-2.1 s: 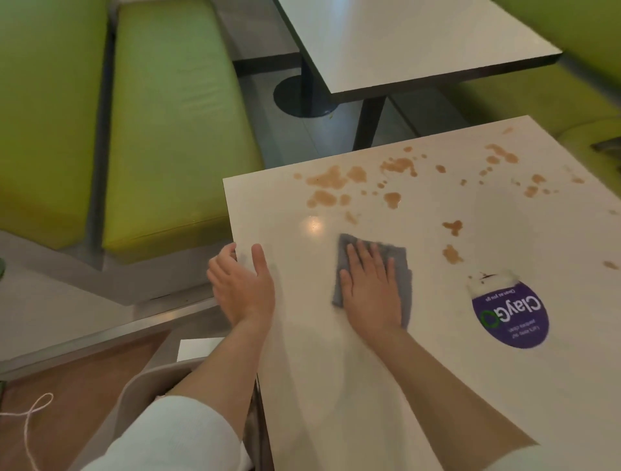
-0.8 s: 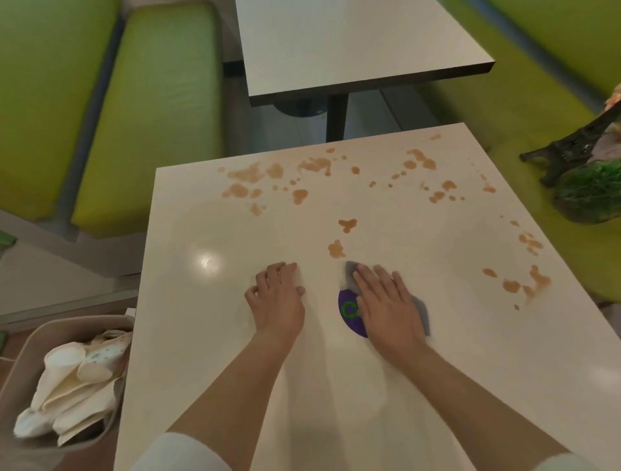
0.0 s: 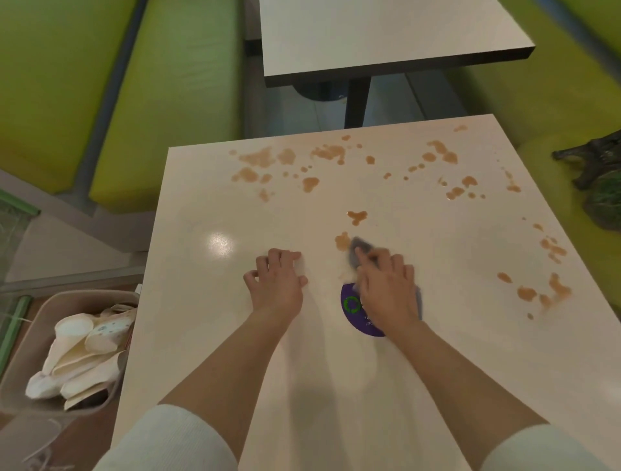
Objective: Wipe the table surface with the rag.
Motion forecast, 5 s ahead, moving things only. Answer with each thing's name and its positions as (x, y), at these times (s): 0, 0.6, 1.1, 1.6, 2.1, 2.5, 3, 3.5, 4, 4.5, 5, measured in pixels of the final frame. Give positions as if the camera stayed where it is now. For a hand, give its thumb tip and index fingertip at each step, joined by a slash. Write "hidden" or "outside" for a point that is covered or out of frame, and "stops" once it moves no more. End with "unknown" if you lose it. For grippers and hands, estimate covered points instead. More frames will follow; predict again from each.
gray cleaning rag: (383, 282) (358, 269) (361, 253) (380, 237) (353, 221) (347, 215) (345, 231) (351, 237) (343, 265) (340, 298) (300, 291)
left hand: (296, 270)/(293, 248) (299, 269)/(292, 248) (300, 270)/(292, 247) (298, 250)/(291, 238) (298, 240)/(288, 214) (296, 240)/(287, 216) (297, 239)/(287, 215) (297, 239)/(285, 217) (286, 242)/(286, 227) (269, 253)/(279, 240) (256, 241)/(265, 231)
right hand: (369, 272)/(366, 253) (342, 267)/(338, 247) (347, 249)/(342, 232) (399, 206)/(393, 214) (334, 217)/(335, 203) (326, 219)/(322, 199) (322, 242)/(320, 219) (327, 242)/(328, 217) (326, 279)/(317, 256) (310, 293)/(315, 268) (262, 300)/(268, 273)

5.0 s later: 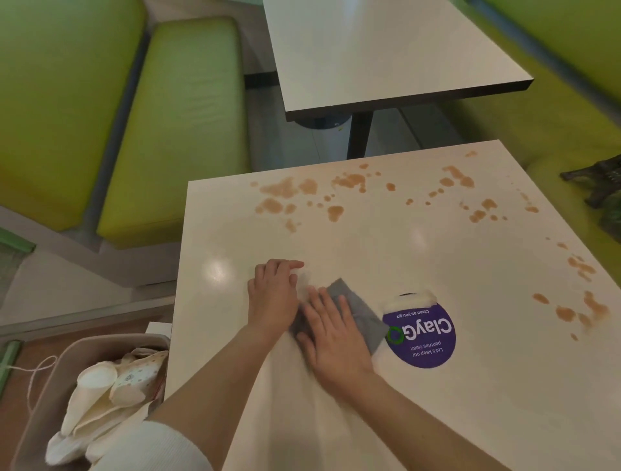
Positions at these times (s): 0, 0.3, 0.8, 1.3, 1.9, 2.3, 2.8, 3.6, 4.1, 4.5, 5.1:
gray cleaning rag: (339, 323) (365, 276) (312, 259) (269, 253) (283, 231) (281, 218) (252, 222) (223, 216) (245, 185) (270, 189) (255, 212)
left hand: (291, 274)/(298, 263) (272, 253)/(270, 264) (212, 242)/(222, 224) (212, 240)/(217, 234) (199, 221)/(200, 212) (194, 219)/(183, 218) (185, 221)/(175, 217) (181, 225)/(182, 219) (184, 225)/(181, 218) stops
right hand: (301, 335)/(303, 306) (338, 266)/(352, 265) (284, 250)/(295, 237) (245, 250)/(254, 234) (257, 227)/(266, 215) (256, 212)/(265, 200) (225, 221)/(232, 206) (198, 222)/(194, 205) (220, 182)/(220, 169) (244, 187)/(249, 172) (232, 217)/(234, 196)

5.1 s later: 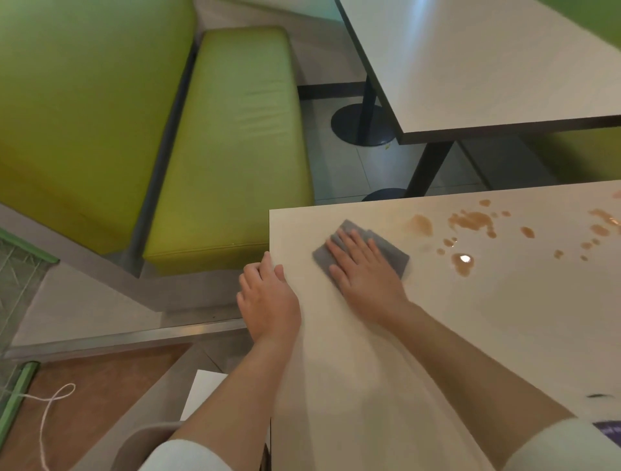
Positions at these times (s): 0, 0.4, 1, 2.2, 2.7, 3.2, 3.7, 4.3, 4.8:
gray cleaning rag: (361, 257) (345, 265) (458, 325) (493, 264) (493, 292) (516, 298) (544, 266) (526, 266) (518, 224)
left hand: (274, 271)/(264, 258) (275, 267)/(264, 255) (362, 267)/(357, 273) (404, 274)/(394, 252) (407, 275)/(396, 254) (404, 265)/(394, 257) (408, 248)/(402, 245) (404, 247)/(396, 241) (402, 248)/(395, 242)
right hand: (333, 261)/(331, 234) (317, 270)/(316, 242) (423, 334)/(414, 296) (466, 254)/(463, 230) (468, 291)/(452, 260) (496, 301)/(482, 264) (527, 259)/(515, 231) (508, 268)/(493, 237) (497, 221)/(496, 200)

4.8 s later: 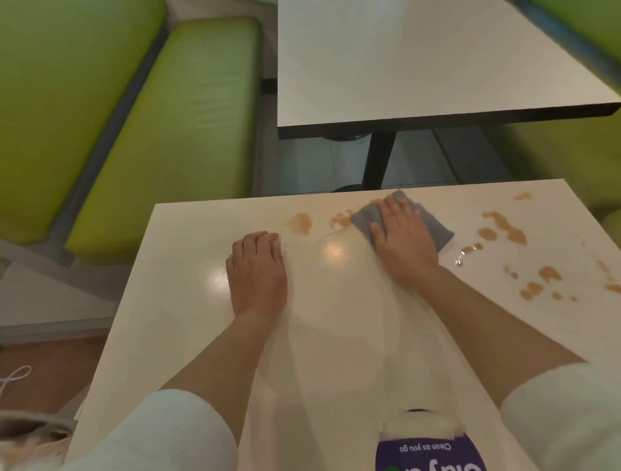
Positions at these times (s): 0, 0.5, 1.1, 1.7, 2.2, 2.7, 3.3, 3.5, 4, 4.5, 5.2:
gray cleaning rag: (402, 224) (372, 216) (356, 210) (325, 223) (356, 242) (371, 216) (336, 240) (340, 227) (274, 244) (248, 253) (215, 240)
left hand: (270, 246)/(271, 240) (270, 244)/(272, 240) (268, 244)/(271, 239) (266, 245)/(266, 234) (265, 244)/(266, 234) (265, 244)/(267, 234) (266, 244)/(267, 233) (258, 241)/(257, 229) (185, 232)/(193, 231) (141, 246)/(140, 241) (120, 259)/(140, 252)
right hand: (378, 221)/(386, 199) (346, 212)/(350, 190) (332, 209)/(331, 188) (299, 225)/(297, 202) (333, 229)/(347, 218) (344, 207)/(348, 190) (307, 242)/(303, 216) (312, 221)/(319, 196) (243, 247)/(242, 219) (214, 260)/(214, 233) (182, 245)/(183, 219)

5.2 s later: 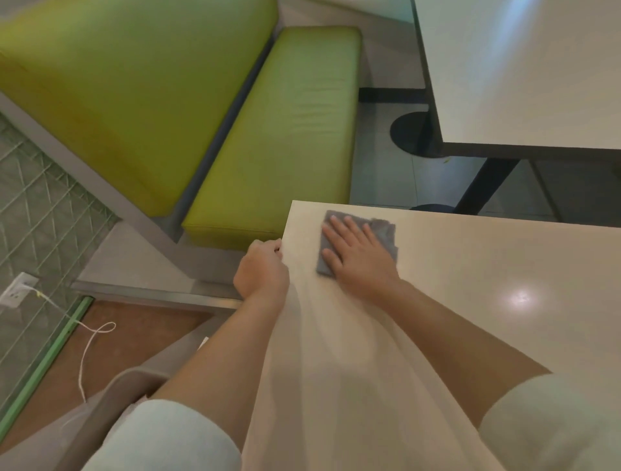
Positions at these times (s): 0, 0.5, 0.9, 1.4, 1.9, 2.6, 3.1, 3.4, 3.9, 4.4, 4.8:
gray cleaning rag: (357, 247) (405, 307) (472, 363) (586, 398) outside outside outside outside outside outside outside
left hand: (268, 250)/(282, 246) (268, 270)/(274, 252) (373, 284)/(377, 285) (512, 365)/(504, 385) outside outside outside outside outside outside outside
right hand: (327, 247)/(326, 220) (373, 308)/(370, 272) (434, 356)/(429, 313) (557, 385)/(531, 352) outside outside outside outside outside outside outside

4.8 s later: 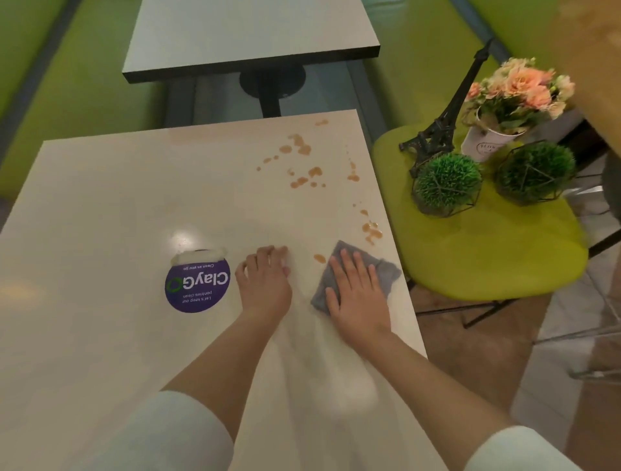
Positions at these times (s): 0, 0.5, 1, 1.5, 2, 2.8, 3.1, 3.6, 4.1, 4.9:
gray cleaning rag: (354, 281) (335, 287) (355, 270) (375, 262) (367, 244) (348, 222) (356, 221) (337, 228) (283, 242) (319, 234)
left hand: (279, 266)/(279, 246) (281, 264)/(279, 243) (280, 265)/(280, 245) (277, 257)/(277, 251) (296, 219)/(296, 217) (274, 202)/(280, 213) (249, 218)/(258, 223) (229, 229)/(232, 244) (234, 232)/(237, 244) (244, 232)/(244, 246)
right hand: (331, 287)/(336, 260) (315, 298)/(309, 269) (335, 277)/(333, 250) (350, 260)/(359, 236) (344, 245)/(353, 223) (325, 220)/(338, 200) (338, 220)/(346, 203) (315, 226)/(327, 208) (258, 247)/(263, 227) (292, 232)/(305, 213)

